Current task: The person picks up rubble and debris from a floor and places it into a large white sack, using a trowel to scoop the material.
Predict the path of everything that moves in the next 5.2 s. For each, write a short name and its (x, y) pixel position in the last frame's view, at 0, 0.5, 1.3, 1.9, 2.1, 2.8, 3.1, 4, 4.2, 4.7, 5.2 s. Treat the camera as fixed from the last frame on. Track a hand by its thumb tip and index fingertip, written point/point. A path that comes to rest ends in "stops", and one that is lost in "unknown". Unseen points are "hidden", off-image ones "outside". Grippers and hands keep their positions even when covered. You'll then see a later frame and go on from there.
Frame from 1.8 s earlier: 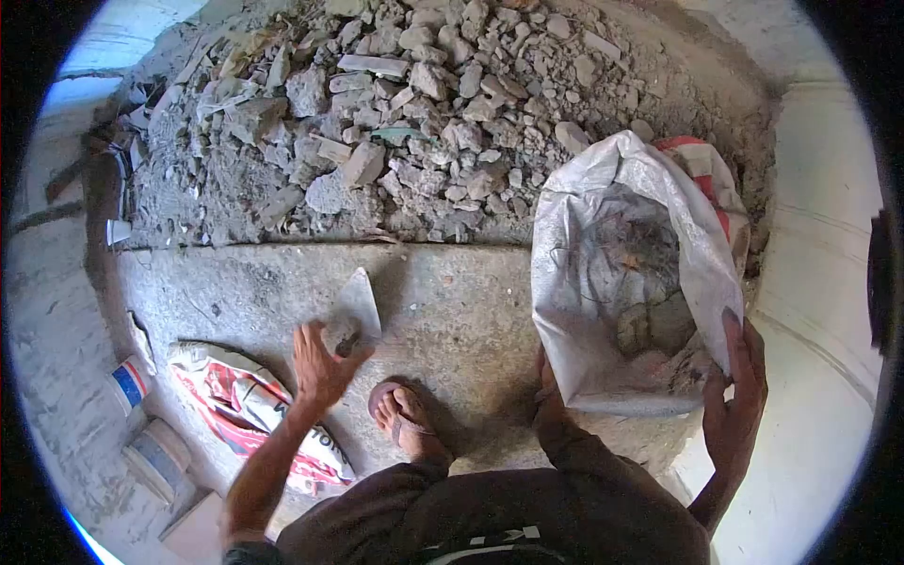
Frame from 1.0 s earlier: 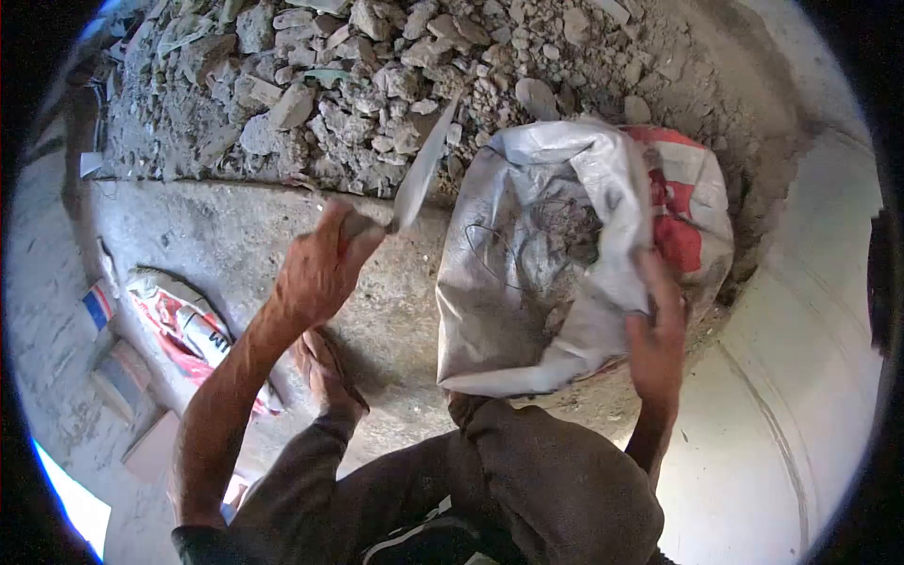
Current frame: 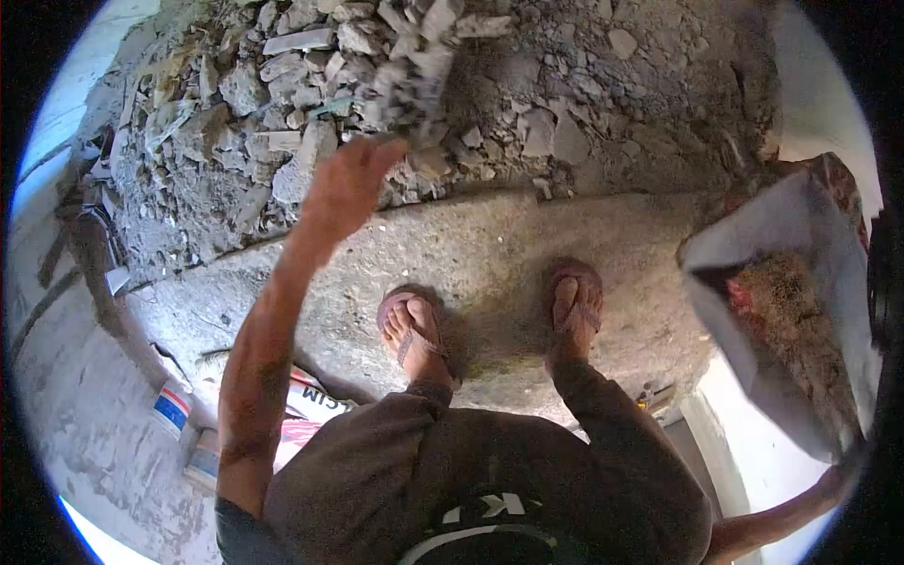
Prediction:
trowel with orange handle: (403, 120) (183, 198) (541, 54) (452, 209) (451, 272) stops
large open white sack with red print: (784, 304) (774, 329) (730, 238) (730, 238) (730, 238) (730, 238) (730, 238) (734, 238) (723, 235) (720, 278) (750, 360)
gray concrete chunk: hidden hidden hidden (508, 60) (508, 60) (595, 97) (701, 272) hidden hidden hidden hidden
rough beige concrete chunk: hidden hidden hidden (346, 83) (346, 83) (346, 83) (378, 47) (760, 269) hidden hidden hidden
left hand: (405, 150)/(391, 158) (192, 233)/(193, 213) (526, 67)/(501, 58) (432, 239)/(407, 229) (427, 273)/(409, 232) (371, 76)/(383, 26) (366, 63)/(388, 21) (734, 281)/(757, 203) (671, 216)/(639, 183) (709, 222)/(710, 202) (775, 321)/(782, 305)
right hand: (562, 295)/(581, 275) (823, 408)/(833, 391) (776, 377)/(787, 355) (718, 268)/(728, 225) (598, 149)/(598, 95) (608, 127)/(607, 73) (712, 286)/(713, 244) (730, 337)/(758, 318) (754, 324)/(779, 307) (598, 292)/(599, 278) (804, 471)/(810, 469)

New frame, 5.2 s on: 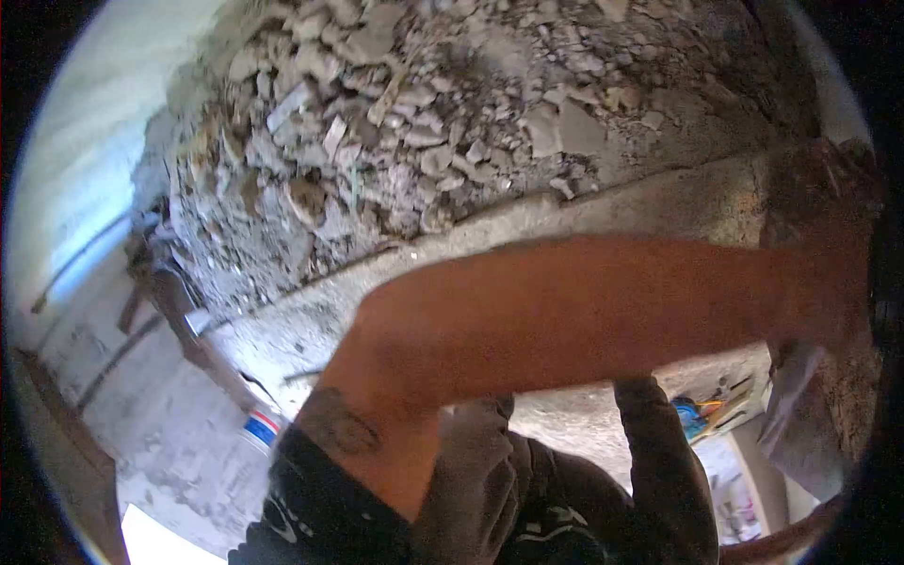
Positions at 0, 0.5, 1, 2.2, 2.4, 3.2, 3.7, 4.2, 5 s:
large open white sack with red print: (819, 353) (747, 415) (730, 470) (790, 394) (787, 419) (791, 426) (741, 419) (755, 407) (762, 407)
left hand: (837, 311)/(845, 288) (760, 378)/(772, 363) (779, 473)/(797, 455) (828, 429)/(824, 409) unknown

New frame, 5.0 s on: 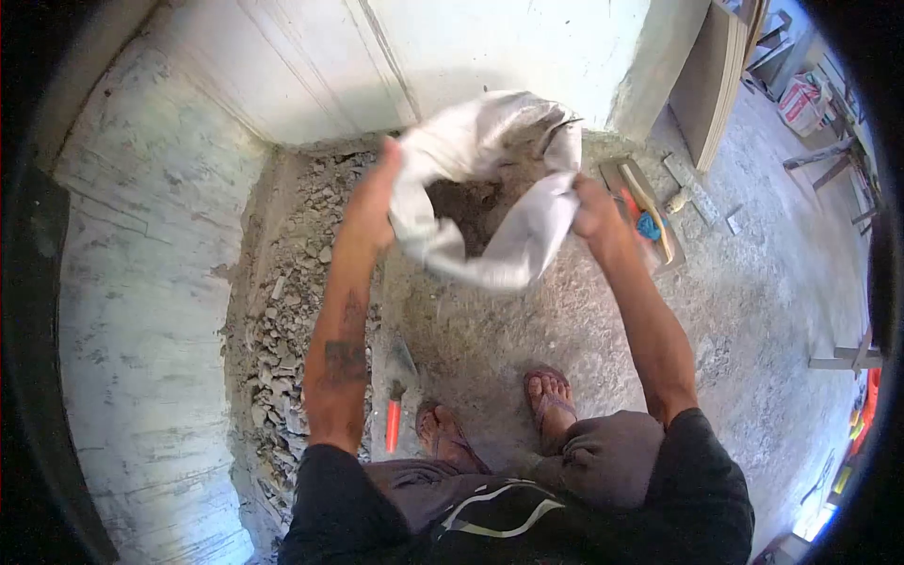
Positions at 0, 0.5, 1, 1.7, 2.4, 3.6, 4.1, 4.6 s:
trowel with orange handle: (397, 388) (397, 388) (397, 388) (397, 388) (397, 388) (267, 430) (234, 302) (252, 349)
large open white sack with red print: (487, 191) (494, 212) (483, 228) (528, 182) (464, 217) (419, 246) stops
left hand: (399, 144)/(429, 153) (321, 173)/(371, 157) (332, 169)/(385, 170) (401, 154)/(435, 152) (365, 315)/(359, 317) (284, 440)/(275, 443) (242, 308)/(236, 309) (251, 354)/(246, 354)
right hand: (569, 167)/(550, 163) (636, 183)/(612, 184) (493, 164)/(496, 150) (539, 92)/(547, 71) (527, 266)/(507, 251) (475, 414)/(460, 407) (361, 336)/(361, 311) (352, 326)/(354, 305)

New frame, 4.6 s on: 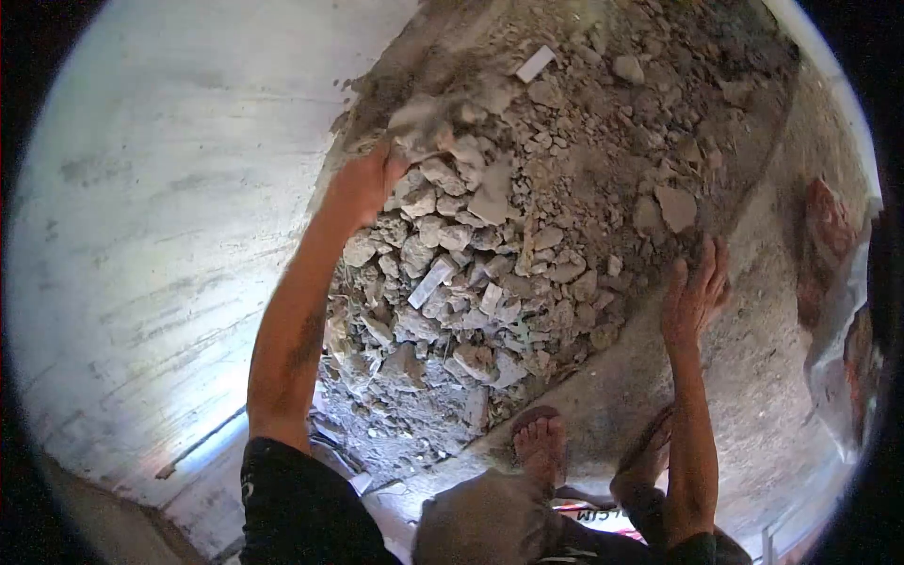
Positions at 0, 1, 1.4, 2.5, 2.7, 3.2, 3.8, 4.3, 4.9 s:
trowel with orange handle: (410, 141) (401, 152) (397, 222) (462, 78) (457, 110) (404, 390) (500, 414) (502, 402) (496, 406)
tangle of thin wire: hidden hidden hidden hidden hidden hidden (517, 99) (559, 124) (602, 201)
left hand: (408, 156)/(388, 144) (407, 185)/(399, 189) (396, 260)/(388, 258) (470, 101)/(446, 103) (456, 137)/(434, 140) (426, 414)/(427, 419) (512, 424)/(497, 418) (502, 424)/(490, 421) (446, 373)/(443, 367)
right hand: (673, 254)/(701, 228) (493, 102)/(503, 77) (486, 203)/(490, 173) (638, 199)/(656, 171) (637, 197)/(655, 170) (495, 87)/(522, 67) (525, 72)/(516, 82) (548, 117)/(550, 115) (658, 277)/(655, 268)

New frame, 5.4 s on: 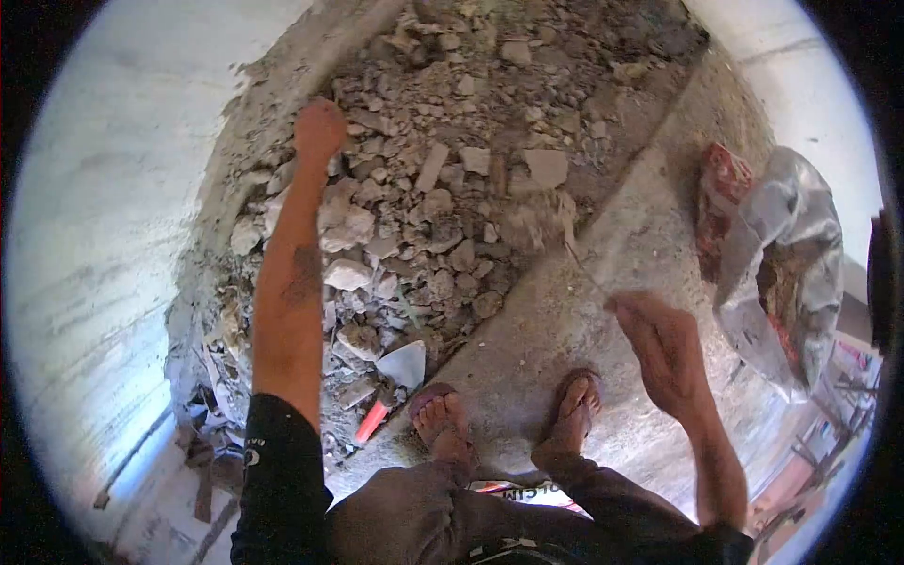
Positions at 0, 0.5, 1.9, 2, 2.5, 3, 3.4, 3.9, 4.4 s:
large open white sack with red print: (774, 266) (774, 266) (764, 249) (751, 244) (757, 260) (757, 268) stops
tangle of thin wire: (541, 222) (577, 330) hidden hidden hidden hidden hidden hidden hidden
crumpled dusty plastic scrap: (339, 212) (339, 212) (339, 212) (339, 212) (339, 212) (289, 252) (270, 251) (294, 250) (266, 361)
left hand: (346, 110)/(329, 116) (303, 136)/(293, 130) (321, 299)/(312, 282) (316, 309)/(303, 293) (307, 221)/(263, 192) (306, 251)/(300, 228) (239, 268)/(223, 254) (297, 270)/(285, 271) (258, 363)/(254, 358)
right hand: (634, 308)/(624, 298) (660, 386)/(654, 375) (787, 223)/(791, 223) (773, 219)/(776, 220) (776, 280)/(779, 254) (472, 263)/(481, 223) (322, 248)/(342, 203) (363, 313)/(353, 293) (413, 314)/(415, 307)

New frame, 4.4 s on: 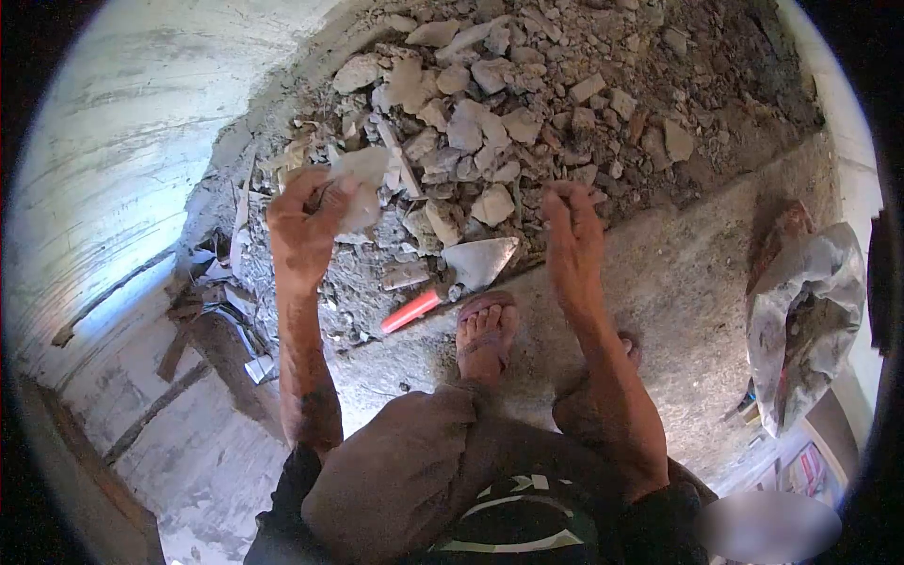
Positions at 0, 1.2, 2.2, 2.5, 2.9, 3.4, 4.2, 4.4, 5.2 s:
crumpled dusty plastic scrap: (360, 186) (803, 301) hidden hidden hidden hidden hidden hidden hidden
handful of concrete rubble: hidden hidden (518, 124) (508, 121) (520, 131) (525, 148) (557, 158) (631, 193) (823, 332)
left hand: (352, 184)/(343, 180) (544, 173)/(539, 135) (502, 125)/(466, 77) (510, 124)/(480, 92) (516, 131)/(484, 94) (526, 151)/(504, 114) (554, 152)/(547, 143) (657, 170)/(656, 164) (813, 278)/(797, 247)
right hand: (557, 197)/(552, 194) (816, 328)/(826, 309) (561, 109)/(599, 87) (517, 125)/(550, 100) (540, 139)/(573, 124) (537, 154)/(563, 141) (581, 165)/(564, 163) (678, 197)/(660, 177) (826, 370)/(843, 379)

